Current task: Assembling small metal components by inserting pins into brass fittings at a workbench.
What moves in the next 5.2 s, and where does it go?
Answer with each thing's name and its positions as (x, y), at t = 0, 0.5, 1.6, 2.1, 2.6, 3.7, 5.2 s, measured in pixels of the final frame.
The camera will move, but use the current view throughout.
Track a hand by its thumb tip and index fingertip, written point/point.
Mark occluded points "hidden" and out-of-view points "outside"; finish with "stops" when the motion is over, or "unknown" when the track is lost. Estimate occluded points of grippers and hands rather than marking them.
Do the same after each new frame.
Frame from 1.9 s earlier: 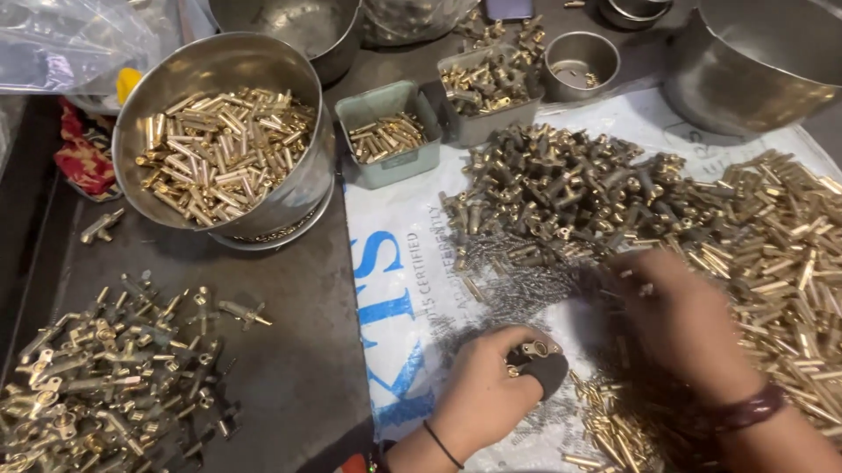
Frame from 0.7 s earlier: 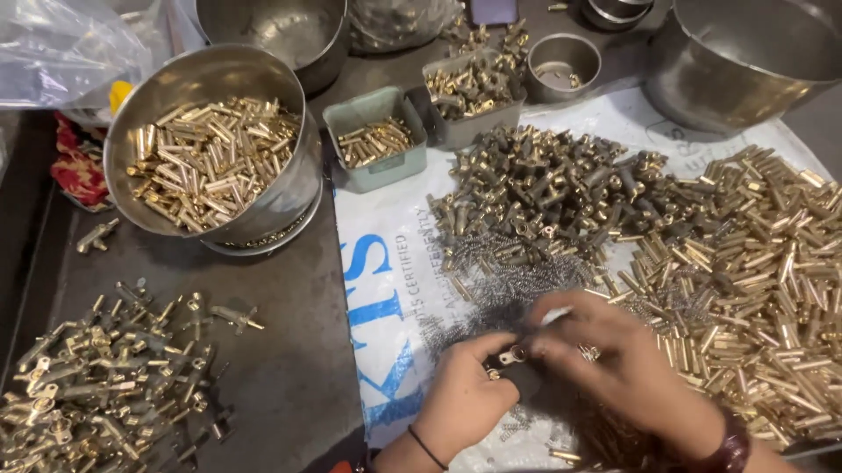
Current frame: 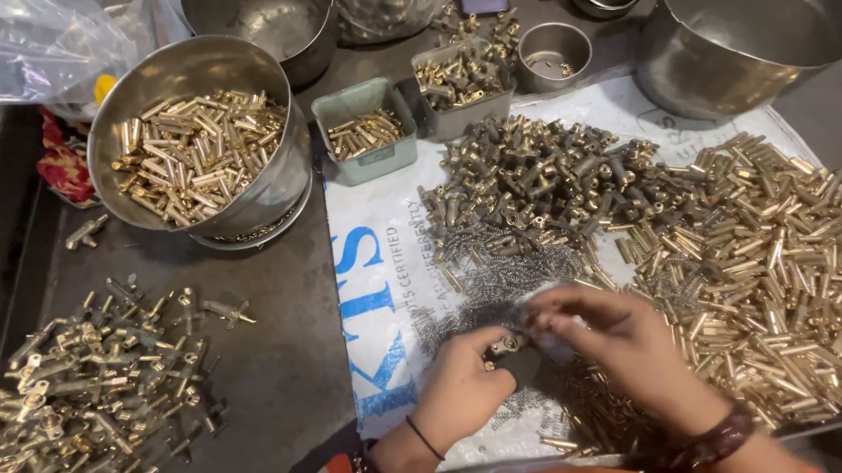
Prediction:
bunch of brass fittings: (489, 367) (500, 378) (480, 379) (482, 381) (496, 387) (472, 359) (493, 378)
brass fitting with flat tabs: (507, 344) (521, 359) (493, 352) (490, 348) hidden hidden hidden
brass fitting with flat tabs: hidden hidden hidden hidden (588, 215) (492, 332) (519, 362)
brass pin: (531, 319) (530, 342) hidden hidden hidden hidden hidden
left hand: (529, 365)/(535, 344) (522, 385)/(530, 359) (487, 318)/(511, 346) (476, 327)/(500, 332) (505, 333)/(533, 347) (509, 349)/(518, 310) (522, 381)/(527, 353)
right hand: (566, 317)/(550, 293) (553, 335)/(543, 326) (564, 369)/(552, 348) (516, 355)/(513, 335) (587, 232)/(587, 224) (539, 330)/(534, 302) (558, 341)/(545, 320)

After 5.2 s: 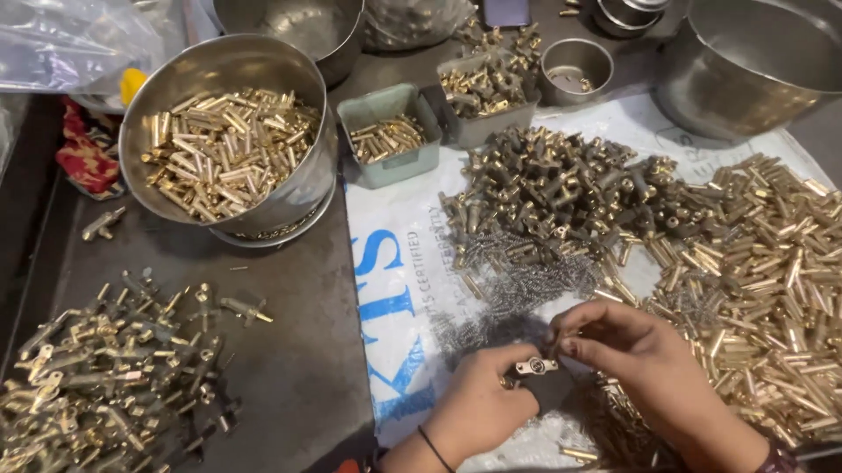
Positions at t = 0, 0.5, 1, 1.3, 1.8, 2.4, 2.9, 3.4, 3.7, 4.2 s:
bunch of brass fittings: (509, 382) (510, 423) (501, 400) (490, 383) (495, 397) (496, 394) (497, 396) (497, 399) (490, 402) (508, 402)
brass fitting with flat tabs: (535, 367) (533, 358) (512, 352) (499, 348) (507, 354) (516, 360) hidden hidden hidden hidden
left hand: (539, 386)/(543, 358) (541, 394)/(556, 384) (514, 341)/(539, 355) (489, 319)/(520, 347) (490, 329)/(505, 335) (500, 338)/(516, 349) (500, 342)/(514, 340) (500, 346)/(517, 341) (512, 355)/(523, 362) (527, 340)/(547, 352)
right hand: (575, 346)/(561, 325) (564, 377)/(553, 352) (614, 337)/(597, 315) (615, 333)/(599, 313) (535, 370)/(531, 351) (541, 368)/(547, 350) (535, 376)/(536, 357) (537, 381)/(536, 364) (538, 392)/(540, 373) (569, 367)/(554, 338)

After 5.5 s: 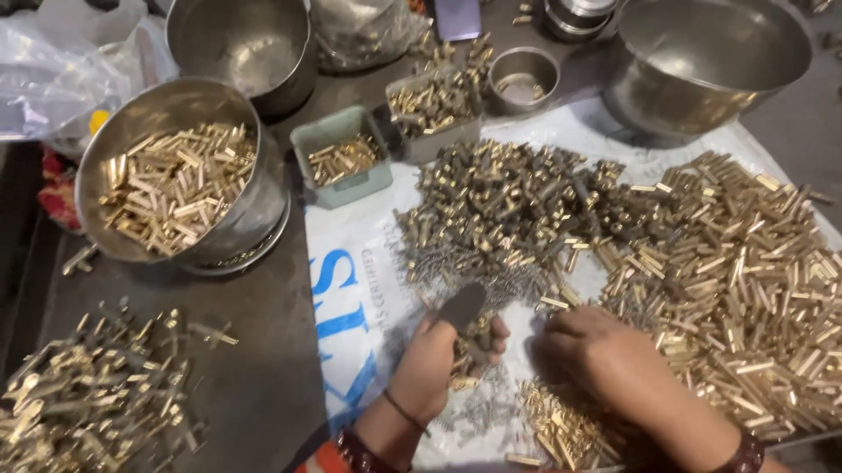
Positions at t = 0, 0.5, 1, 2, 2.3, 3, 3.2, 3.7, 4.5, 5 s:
bunch of brass fittings: (467, 363) (482, 381) (490, 407) (482, 403) (396, 352) hidden hidden hidden hidden hidden
brass fitting with flat tabs: (479, 331) (500, 343) (513, 368) (503, 382) hidden hidden hidden hidden hidden hidden
brass fitting with flat tabs: hidden hidden hidden hidden hidden hidden (562, 279) (499, 345) (511, 377) (506, 365)
left hand: (470, 310)/(495, 322) (481, 320)/(511, 345) (495, 350)/(508, 356) (500, 352)/(509, 358) (377, 344)/(393, 324) (477, 338)/(483, 296) (514, 368)/(515, 290) (496, 376)/(499, 321) (514, 401)/(524, 365) (511, 394)/(531, 360)
right hand: (556, 358)/(535, 340) (537, 361)/(538, 343) (535, 394)/(537, 377) (524, 379)/(529, 361) (589, 325)/(584, 311) (629, 229)/(628, 219) (588, 285)/(581, 267) (546, 353)/(549, 328) (530, 377)/(523, 360) (568, 326)/(551, 305)

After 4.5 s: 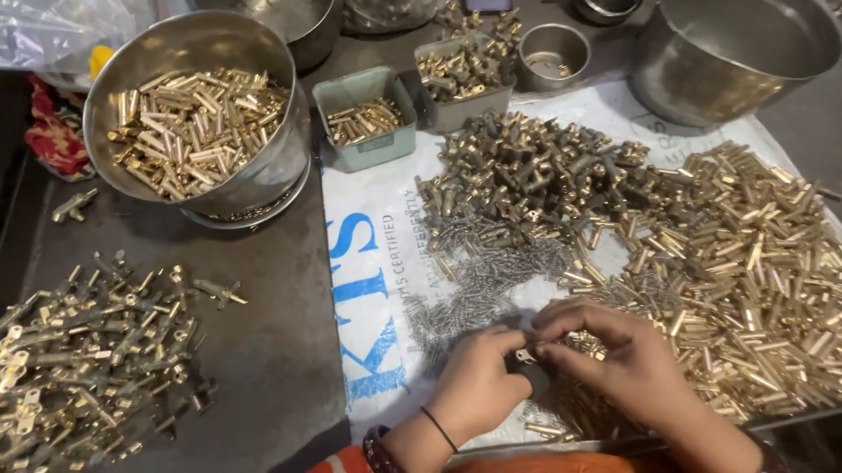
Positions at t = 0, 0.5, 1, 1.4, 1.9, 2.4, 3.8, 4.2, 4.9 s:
brass fitting with flat tabs: (528, 353) (522, 341) (528, 348) (530, 354) (508, 353) (499, 361) hidden hidden hidden
brass fitting with flat tabs: hidden hidden hidden hidden hidden hidden hidden (491, 334) (518, 352)
left hand: (531, 376)/(540, 342) (526, 370)/(547, 337) (527, 380)/(542, 349) (544, 382)/(548, 362) (518, 328)/(531, 356) (493, 323)/(516, 340) (531, 366)/(555, 345) (514, 348)/(524, 318) (529, 379)/(531, 353)
right hand: (550, 352)/(543, 336) (586, 305)/(571, 284) (570, 325)/(555, 304) (554, 343)/(548, 329) (554, 342)/(547, 324) (536, 351)/(531, 333) (627, 254)/(630, 243) (614, 262)/(614, 252) (569, 333)/(560, 312)

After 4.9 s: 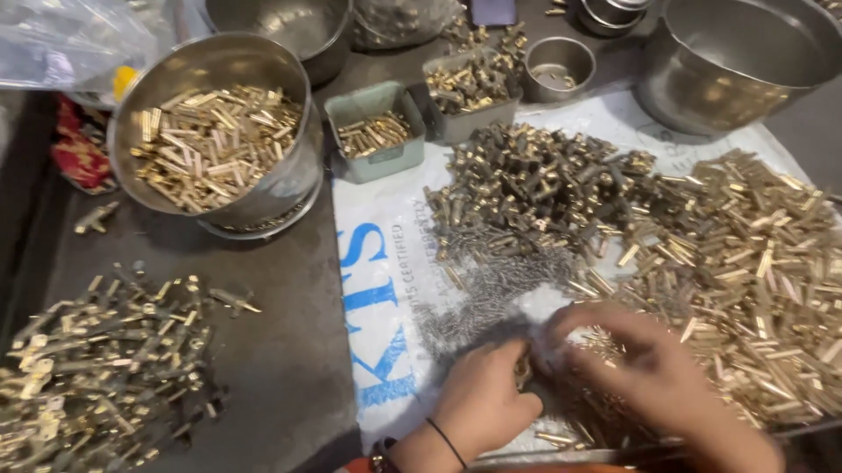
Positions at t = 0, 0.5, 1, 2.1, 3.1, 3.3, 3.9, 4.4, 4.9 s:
brass fitting with flat tabs: (524, 368) (526, 359) (524, 354) (512, 372) (502, 370) (503, 370) hidden hidden hidden
brass fitting with flat tabs: hidden hidden hidden hidden hidden hidden (627, 229) (482, 324) (521, 365)
left hand: (535, 395)/(536, 369) (523, 385)/(520, 359) (530, 376)/(522, 345) (518, 344)/(532, 375) (488, 343)/(501, 354) (495, 347)/(513, 359) (518, 358)/(533, 377) (507, 340)/(512, 328) (539, 389)/(537, 358)
right hand: (574, 349)/(564, 328) (545, 361)/(539, 342) (637, 266)/(620, 254) (586, 318)/(581, 306) (531, 378)/(527, 353) (531, 376)/(527, 354) (613, 240)/(627, 214) (586, 300)/(581, 284) (574, 324)/(578, 303)

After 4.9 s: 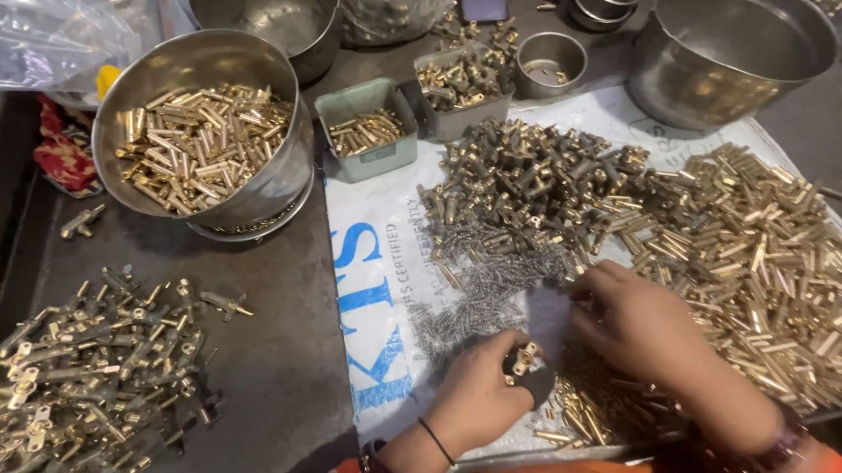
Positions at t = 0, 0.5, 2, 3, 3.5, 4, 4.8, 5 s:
brass fitting with flat tabs: (525, 359) (529, 360) (516, 358) (519, 348) (524, 345) (527, 352) (489, 346) (488, 342)
left hand: (544, 383)/(541, 352) (529, 380)/(531, 350) (528, 377)/(527, 347) (535, 363)/(529, 339) (536, 364)/(535, 344) (533, 376)/(545, 352) (485, 311)/(508, 333) (479, 311)/(505, 338)
right hand: (578, 317)/(582, 295) (568, 339)/(557, 323) (548, 362)/(546, 345) (561, 345)/(547, 328) (551, 323)/(537, 319) (552, 343)/(543, 332) (564, 342)/(560, 319) (532, 345)/(527, 327)

